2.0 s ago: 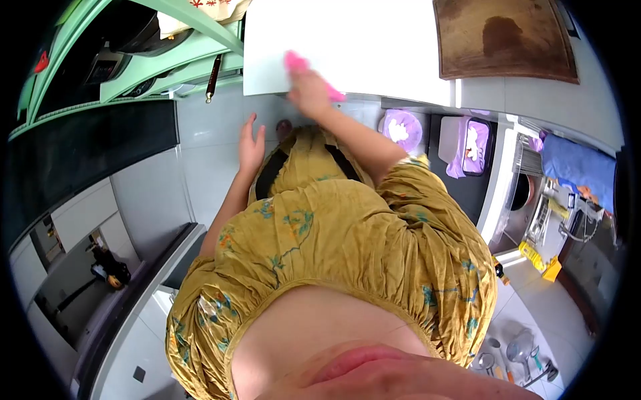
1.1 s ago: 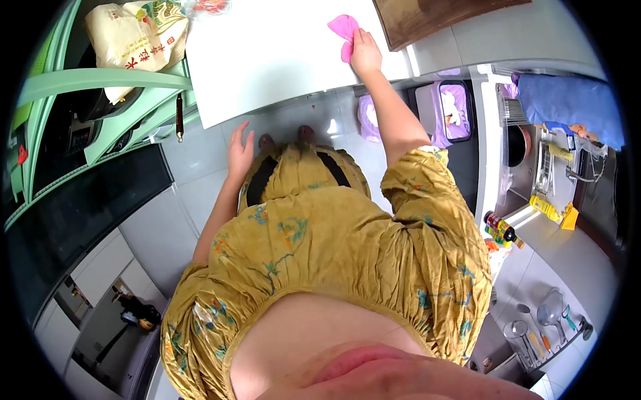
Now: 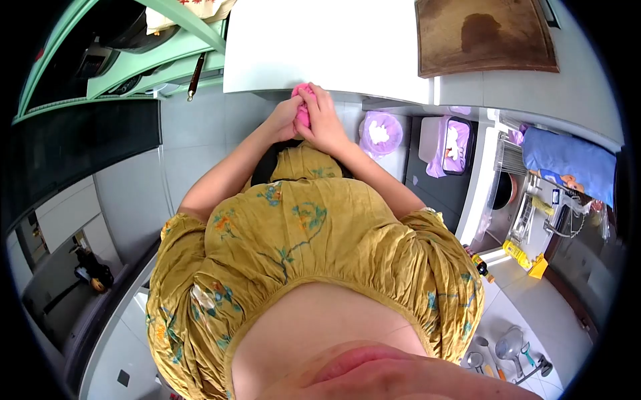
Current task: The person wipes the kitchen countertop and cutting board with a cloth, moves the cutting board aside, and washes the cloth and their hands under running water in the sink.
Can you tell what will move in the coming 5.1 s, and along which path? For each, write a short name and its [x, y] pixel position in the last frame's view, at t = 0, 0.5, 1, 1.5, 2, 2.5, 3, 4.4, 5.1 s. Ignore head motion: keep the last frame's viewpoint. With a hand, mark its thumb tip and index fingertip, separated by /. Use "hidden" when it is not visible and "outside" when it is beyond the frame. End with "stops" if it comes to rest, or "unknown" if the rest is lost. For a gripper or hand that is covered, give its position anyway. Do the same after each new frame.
pink cloth: [302, 104] [340, 58] [261, 72] [250, 48] [341, 171] [324, 118] [295, 109] [398, 186] [507, 197]
left hand: [306, 94]/[320, 96] [269, 96]/[279, 95] [188, 91]/[197, 87] [155, 117]/[160, 114] [159, 97]/[164, 94] [168, 83]/[176, 79] [205, 101]/[211, 102] [378, 174]/[381, 172] [514, 189]/[514, 190]
right hand: [306, 112]/[306, 88] [339, 63]/[337, 56] [269, 81]/[263, 73] [252, 53]/[249, 49] [331, 160]/[334, 159] [323, 105]/[323, 107] [312, 90]/[309, 89] [421, 211]/[418, 202] [495, 214]/[501, 215]

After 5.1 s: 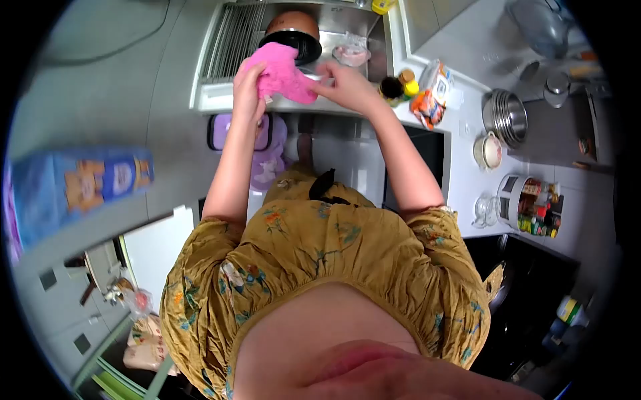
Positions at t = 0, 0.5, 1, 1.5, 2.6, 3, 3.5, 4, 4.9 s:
pink cloth: [280, 73] [284, 22] [247, 51] [280, 51] [326, 43] [269, 1] [264, 6] stops
copper-colored rice cooker pot: [291, 37] [291, 37] [293, 32] [318, 6] [465, 45] outside [328, 12] [324, 6] [351, 5]
left hand: [262, 65]/[266, 60] [267, 4]/[271, 7] [238, 34]/[240, 28] [290, 21]/[290, 32] [331, 12]/[335, 21] outside outside stops
right hand: [311, 90]/[317, 70] [298, 29]/[306, 21] [315, 22]/[318, 17] [354, 3]/[356, 12] [498, 89]/[490, 87] [392, 26]/[387, 21] [343, 38]/[330, 40] [333, 29]/[320, 34] [358, 38]/[350, 33]

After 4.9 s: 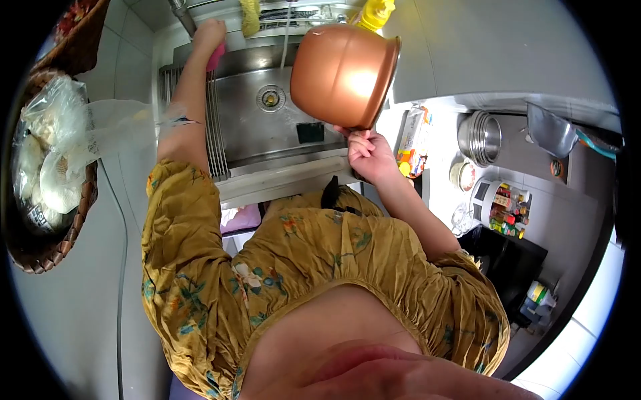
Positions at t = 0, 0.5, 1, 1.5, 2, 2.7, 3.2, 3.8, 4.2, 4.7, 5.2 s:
pink cloth: [215, 56] [217, 74] [246, 127] [249, 153] [324, 144] [456, 192] [446, 195] [424, 193] [390, 179] [284, 72] [242, 65]
copper-colored rice cooker pot: [346, 77] [336, 79] [413, 102] [417, 83] [473, 162] [508, 157] [502, 144] [500, 150] [508, 143] stops
metal faucet handle: hidden [215, 37] [213, 37] [213, 37] [213, 37] [213, 37] [213, 37] [213, 37] [213, 37] [213, 37] [201, 35]
left hand: [225, 22]/[218, 28] [220, 40]/[210, 34] [247, 84]/[244, 76] [245, 110]/[243, 104] [343, 106]/[341, 99] [468, 172]/[472, 163] [458, 171]/[459, 161] [439, 162]/[436, 149] [405, 141]/[395, 127] [267, 64]/[271, 61] [235, 47]/[233, 45]
right hand: [359, 131]/[349, 126] [370, 130]/[367, 135] [420, 150]/[422, 165] [419, 147]/[425, 158] [503, 201]/[502, 212] [513, 178]/[513, 179] [513, 163]/[511, 162] [508, 170]/[501, 169] [490, 155]/[484, 156] [364, 76]/[357, 79] [209, 36]/[202, 23]

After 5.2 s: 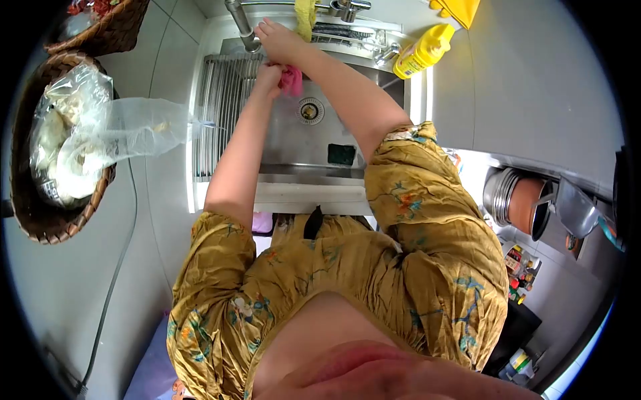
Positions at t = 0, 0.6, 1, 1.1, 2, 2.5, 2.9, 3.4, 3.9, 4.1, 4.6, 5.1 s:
pink cloth: [290, 80] [329, 82] [332, 88] [326, 92] [316, 84] [306, 98] [329, 88] [332, 89] [337, 94] [350, 85] [364, 80] [334, 78]
left hand: [286, 61]/[285, 58] [329, 72]/[327, 65] [339, 72]/[332, 69] [338, 70]/[332, 70] [301, 83]/[300, 81] [308, 73]/[308, 68] [315, 73]/[310, 63] [339, 94]/[337, 94] [347, 89]/[354, 93] [362, 83]/[361, 84] [367, 73]/[372, 75] [342, 73]/[342, 73]
right hand: [264, 45]/[259, 30] [328, 48]/[320, 48] [333, 79]/[328, 62] [331, 83]/[328, 66] [322, 66]/[316, 64] [302, 77]/[309, 72] [319, 78]/[318, 59] [326, 51]/[320, 62] [341, 108]/[340, 103] [377, 76]/[375, 60] [384, 64]/[386, 52] [376, 70]/[376, 64]

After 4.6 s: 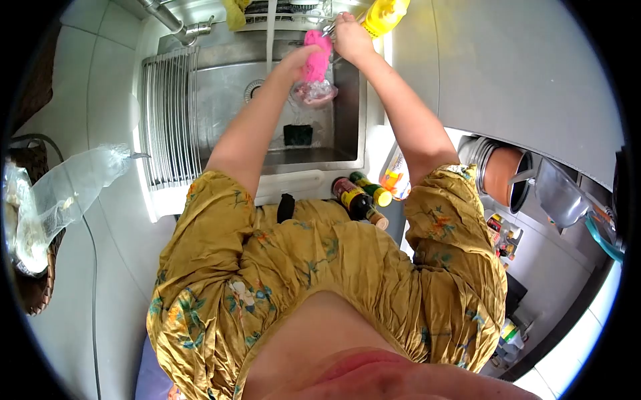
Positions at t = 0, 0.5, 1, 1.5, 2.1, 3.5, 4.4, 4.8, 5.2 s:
pink cloth: [317, 55] [283, 57] [266, 80] [254, 101] [263, 127] [266, 90] [280, 88] [270, 82] [270, 82]
plastic bag of meat: [316, 93] [316, 93] [316, 93] [316, 93] [313, 90] [312, 133] stops
left hand: [320, 47]/[327, 49] [291, 50]/[292, 50] [271, 73]/[276, 69] [249, 74]/[261, 72] [250, 109]/[257, 119] [262, 76]/[272, 73] [268, 77]/[275, 77] [270, 70]/[269, 68] [257, 65]/[262, 63]
right hand: [339, 35]/[340, 22] [329, 43]/[329, 36] [259, 63]/[263, 58] [244, 103]/[246, 96] [287, 98]/[285, 86] [262, 71]/[262, 65] [261, 65]/[262, 69] [259, 68]/[262, 72] [257, 70]/[259, 66]

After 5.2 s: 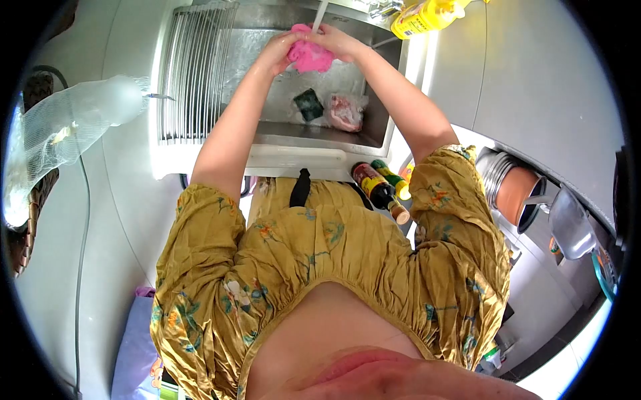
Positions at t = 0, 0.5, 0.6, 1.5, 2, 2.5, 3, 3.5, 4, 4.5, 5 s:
pink cloth: [311, 53] [302, 43] [300, 43] [301, 52] [303, 42] [313, 46] [295, 58] [314, 52] [309, 41] [307, 73] [295, 53]
left hand: [301, 33]/[306, 32] [285, 37]/[298, 45] [291, 34]/[305, 42] [288, 68]/[276, 77] [299, 33]/[314, 36] [322, 48]/[324, 48] [299, 29]/[314, 31] [315, 30]/[321, 44] [317, 39]/[321, 45] [306, 75]/[305, 70] [290, 60]/[283, 48]
right hand: [301, 37]/[301, 34] [320, 31]/[319, 26] [311, 35]/[310, 23] [324, 25]/[330, 34] [300, 34]/[303, 28] [314, 20]/[307, 25] [294, 53]/[292, 43] [315, 16]/[311, 23] [326, 45]/[314, 30] [308, 77]/[313, 74] [293, 68]/[297, 61]

